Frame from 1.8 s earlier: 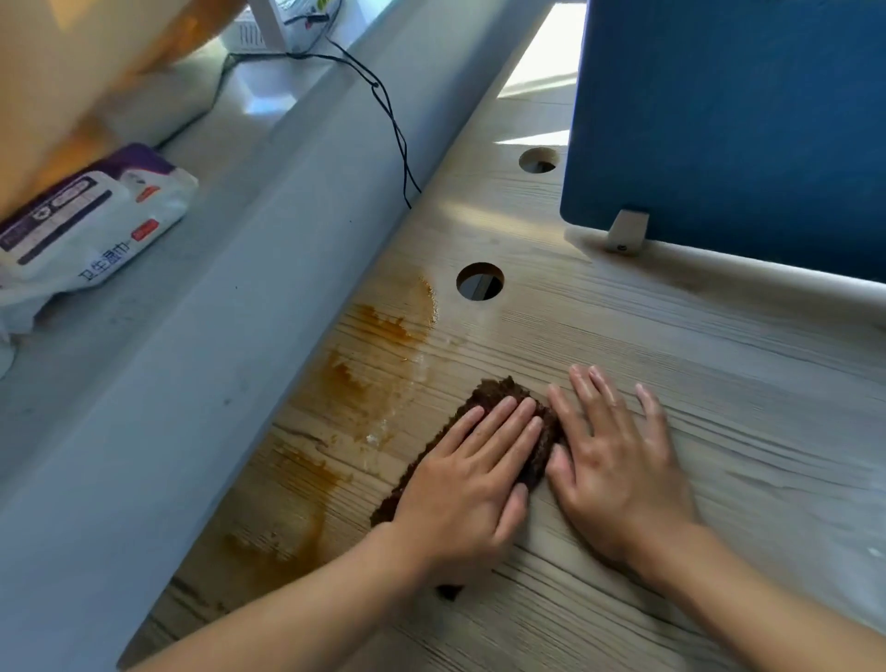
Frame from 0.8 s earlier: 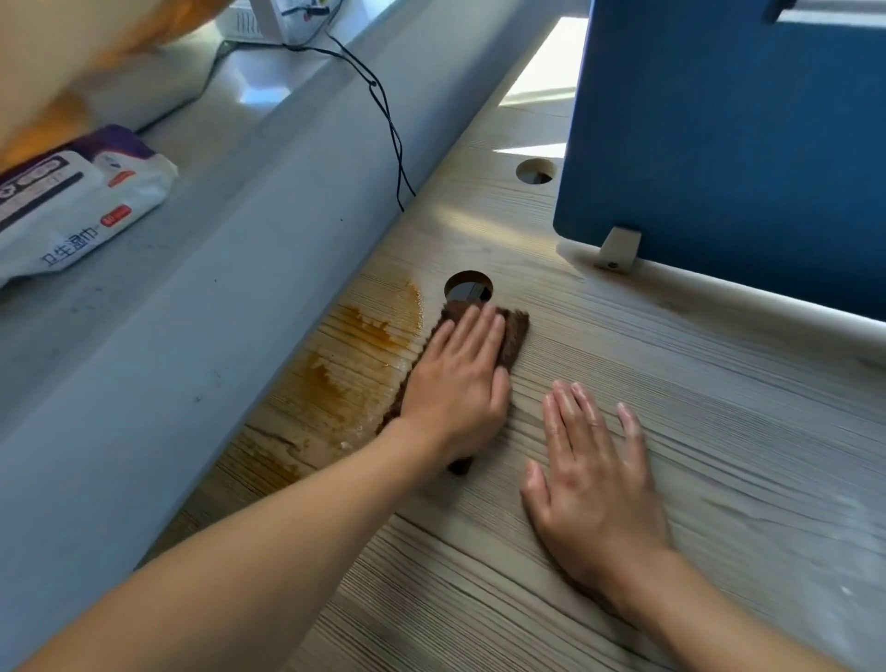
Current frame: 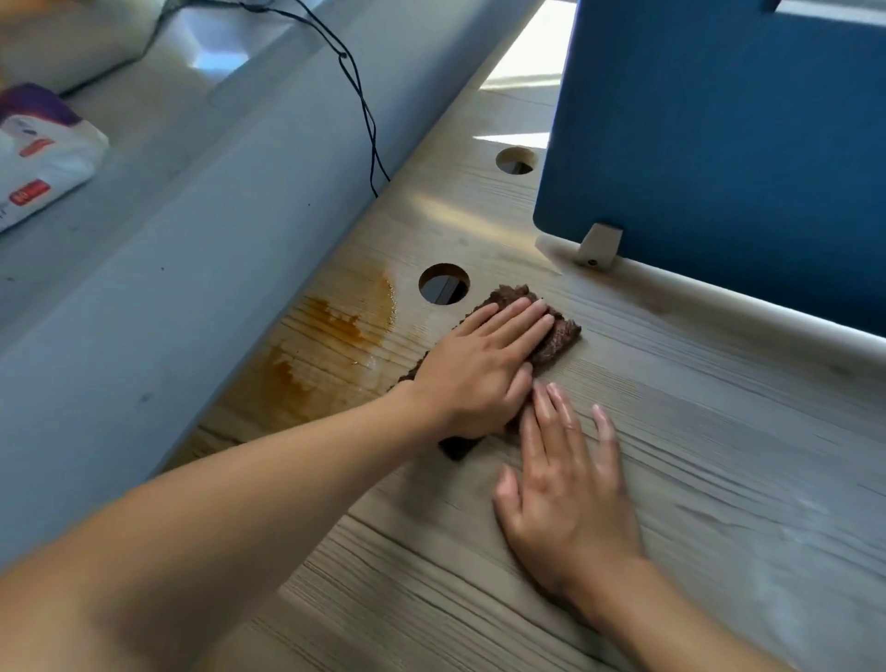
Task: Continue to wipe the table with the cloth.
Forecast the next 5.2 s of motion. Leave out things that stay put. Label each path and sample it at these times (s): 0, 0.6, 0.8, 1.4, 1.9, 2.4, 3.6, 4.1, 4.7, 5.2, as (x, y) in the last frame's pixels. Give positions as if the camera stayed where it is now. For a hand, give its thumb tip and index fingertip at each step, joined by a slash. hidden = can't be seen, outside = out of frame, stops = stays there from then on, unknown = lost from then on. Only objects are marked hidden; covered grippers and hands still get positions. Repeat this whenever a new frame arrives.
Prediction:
brown cleaning cloth: (487, 363) (407, 372) (399, 445) (381, 454) (372, 483) (365, 508) (290, 621) (283, 606) outside outside
left hand: (527, 364)/(543, 313) (448, 352)/(442, 298) (447, 442)/(456, 378) (428, 459)/(445, 391) (429, 486)/(440, 412) (424, 507)/(428, 430) (349, 627)/(366, 535) (335, 608)/(349, 515) outside/(335, 586) outside/(288, 633)
right hand: (507, 469)/(532, 403) (488, 474)/(506, 410) (454, 492)/(473, 426) (456, 494)/(475, 427) (455, 493)/(476, 424) (451, 491)/(475, 418) (374, 615)/(412, 523) (361, 671)/(392, 568) outside/(390, 565) (353, 670)/(385, 562)

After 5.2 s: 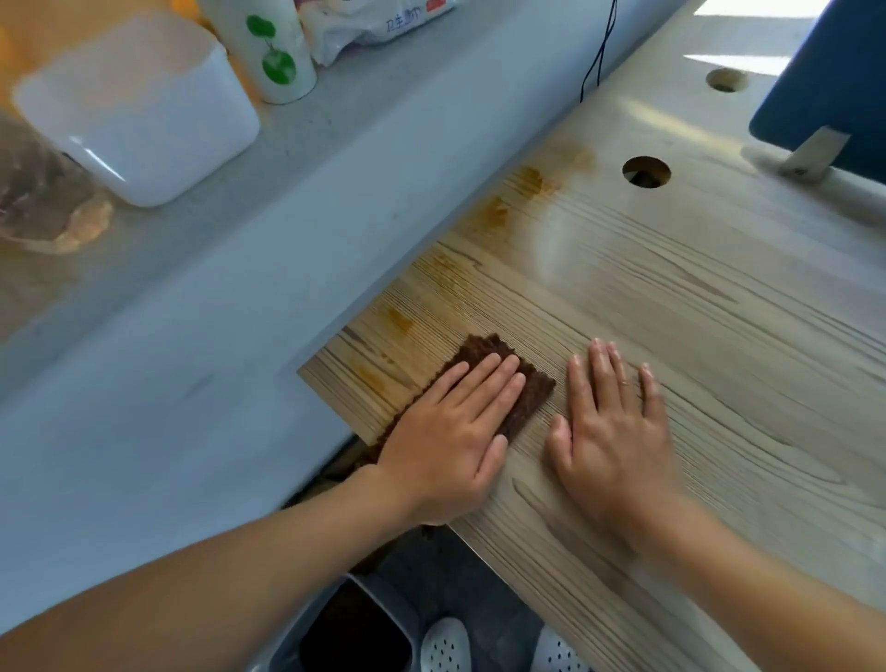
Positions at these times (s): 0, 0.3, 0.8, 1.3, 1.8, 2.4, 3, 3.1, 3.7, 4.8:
brown cleaning cloth: (464, 413) (413, 343) (395, 348) (407, 379) (439, 276) (481, 249) (499, 284) (509, 243) (538, 245) (628, 270)
left hand: (506, 436)/(518, 373) (447, 331)/(448, 282) (422, 358)/(454, 317) (449, 387)/(464, 333) (469, 254)/(471, 216) (510, 236)/(520, 202) (535, 279)/(550, 239) (545, 229)/(554, 193) (578, 240)/(590, 198) (596, 209)/(616, 163)
right hand: (559, 412)/(584, 356) (531, 420)/(551, 373) (473, 390)/(488, 336) (530, 351)/(541, 312) (556, 342)/(572, 300) (581, 285)/(594, 245) (603, 258)/(610, 239) (619, 238)/(635, 201) (613, 257)/(632, 223) (625, 222)/(664, 186)

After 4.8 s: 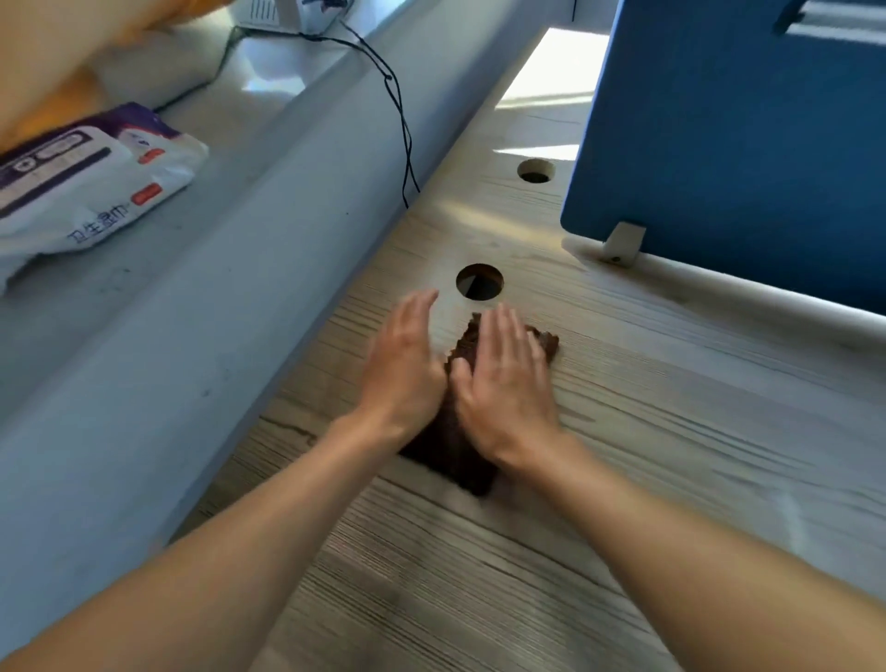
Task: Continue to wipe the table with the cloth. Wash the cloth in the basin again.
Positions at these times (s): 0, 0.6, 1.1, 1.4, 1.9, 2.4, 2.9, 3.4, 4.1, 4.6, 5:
brown cleaning cloth: (479, 405) (603, 481) outside outside outside outside outside outside outside outside outside
left hand: (429, 347)/(437, 293) (448, 469)/(455, 444) (405, 671)/(413, 636) outside outside outside outside outside outside outside outside
right hand: (461, 357)/(492, 307) (571, 447)/(623, 397) outside/(414, 596) outside outside outside outside outside outside outside outside

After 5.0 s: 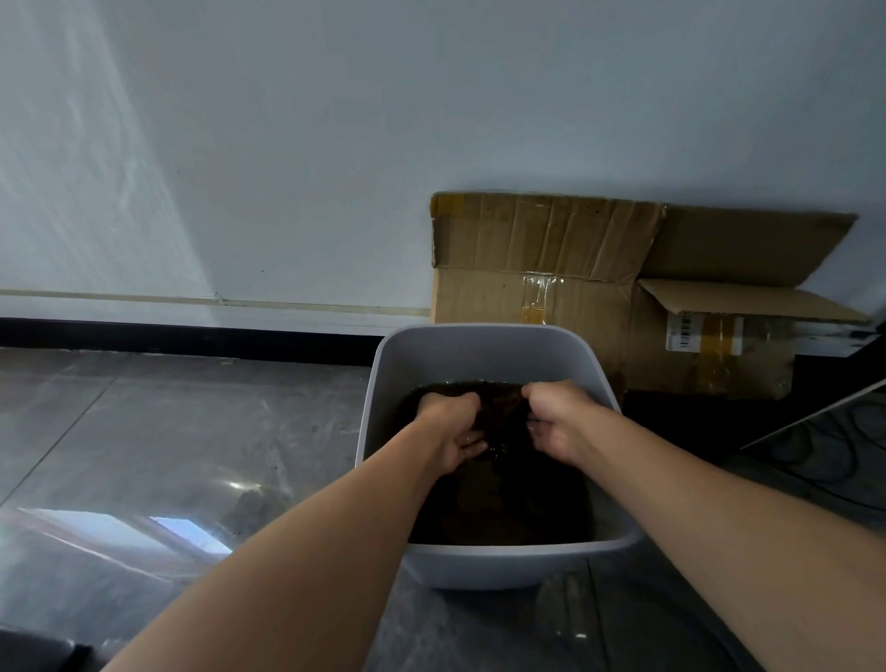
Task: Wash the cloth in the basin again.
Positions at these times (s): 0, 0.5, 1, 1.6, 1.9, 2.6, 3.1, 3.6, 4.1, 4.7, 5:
brown cleaning cloth: (503, 424) (485, 427) (489, 440) (489, 423) (489, 430) (498, 426) (495, 429) (487, 437) (485, 438) (479, 450) (513, 433)
left hand: (480, 408)/(487, 406) (445, 408)/(430, 401) (483, 444)/(477, 446) (471, 403)/(467, 411) (476, 433)/(463, 432) (469, 368)/(498, 391) (490, 405)/(482, 413) (488, 415)/(496, 437) (483, 411)/(471, 408) (467, 400)/(483, 407) (478, 374)/(500, 392)
right hand: (521, 400)/(512, 396) (533, 412)/(543, 378) (498, 445)/(500, 437) (502, 418)/(500, 397) (485, 441)/(486, 430) (490, 410)/(481, 403) (504, 397)/(514, 393) (482, 401)/(488, 414) (492, 403)/(498, 405) (487, 394)/(482, 413) (497, 405)/(491, 412)

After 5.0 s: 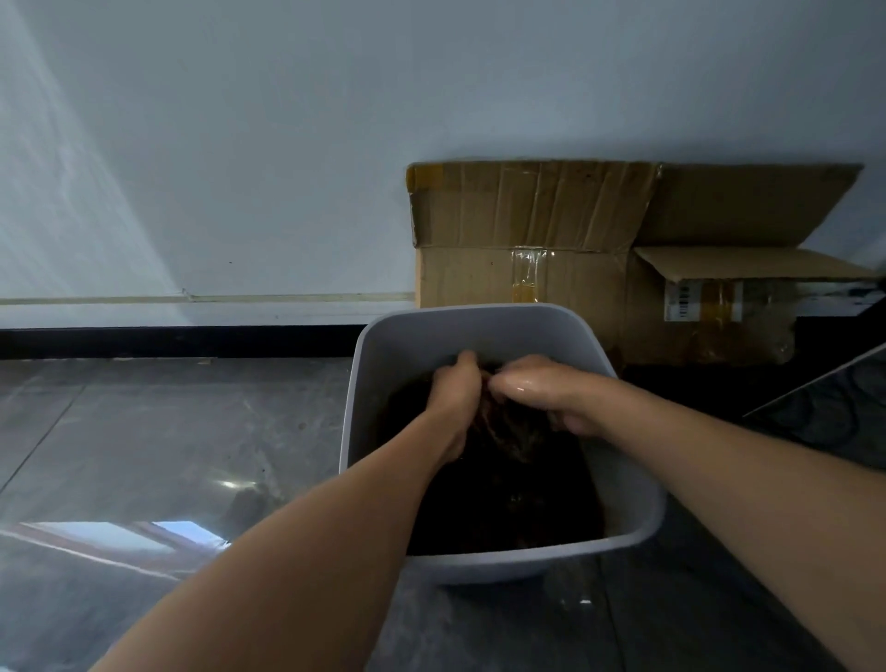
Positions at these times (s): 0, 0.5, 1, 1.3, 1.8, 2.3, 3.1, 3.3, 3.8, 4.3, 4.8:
brown cleaning cloth: (509, 420) (503, 409) (484, 431) (486, 423) (486, 425) (494, 414) (485, 418) (485, 426) (495, 419) (486, 434) (498, 424)
left hand: (469, 360)/(493, 377) (490, 388)/(495, 394) (481, 410)/(494, 428) (499, 388)/(510, 399) (472, 416)/(462, 425) (489, 361)/(504, 377) (465, 416)/(448, 412) (476, 418)/(465, 419) (492, 392)/(498, 396) (487, 401)/(492, 417) (479, 373)/(489, 382)
right hand: (491, 392)/(486, 400) (497, 361)/(502, 379) (480, 396)/(479, 418) (503, 360)/(495, 382) (497, 431)/(493, 424) (519, 363)/(515, 365) (492, 424)/(496, 377) (484, 430)/(487, 426) (512, 381)/(509, 390) (483, 411)/(483, 418) (486, 391)/(486, 405)

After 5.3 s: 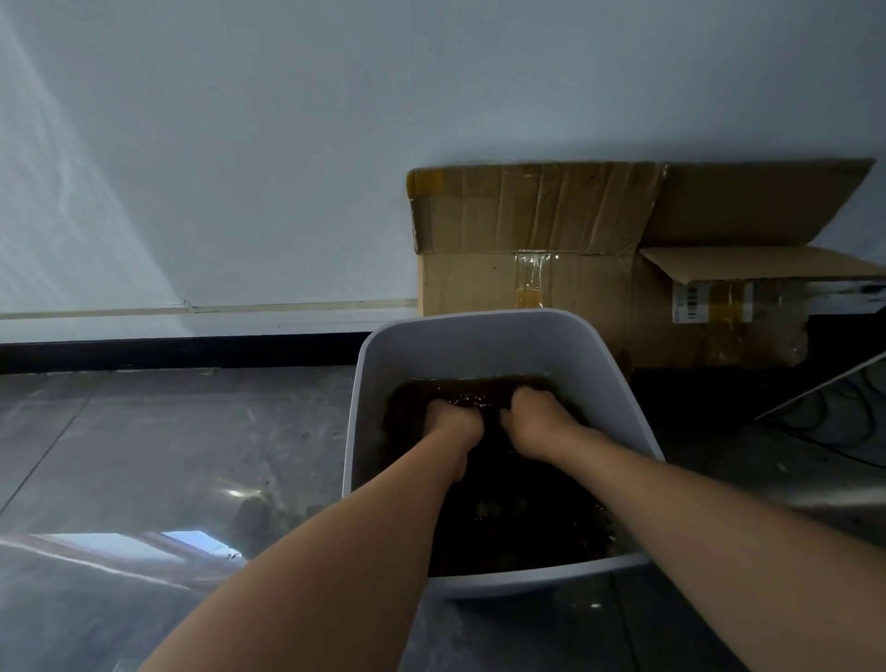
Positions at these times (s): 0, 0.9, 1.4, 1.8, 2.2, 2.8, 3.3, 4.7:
brown cleaning cloth: (493, 430) (493, 430) (485, 448) (505, 432) (505, 423) (487, 447) (497, 427) (494, 424)
left hand: (474, 413)/(465, 419) (484, 408)/(473, 409) (471, 407)/(485, 413) (466, 363)/(482, 372) (500, 389)/(514, 412) (483, 397)/(498, 419) (495, 423)/(475, 416) (472, 410)/(462, 411)
right hand: (504, 413)/(503, 423) (506, 422)/(498, 415) (487, 393)/(484, 414) (488, 404)/(480, 402) (500, 375)/(499, 379) (487, 387)/(484, 411) (520, 435)/(509, 402) (505, 418)/(505, 375)

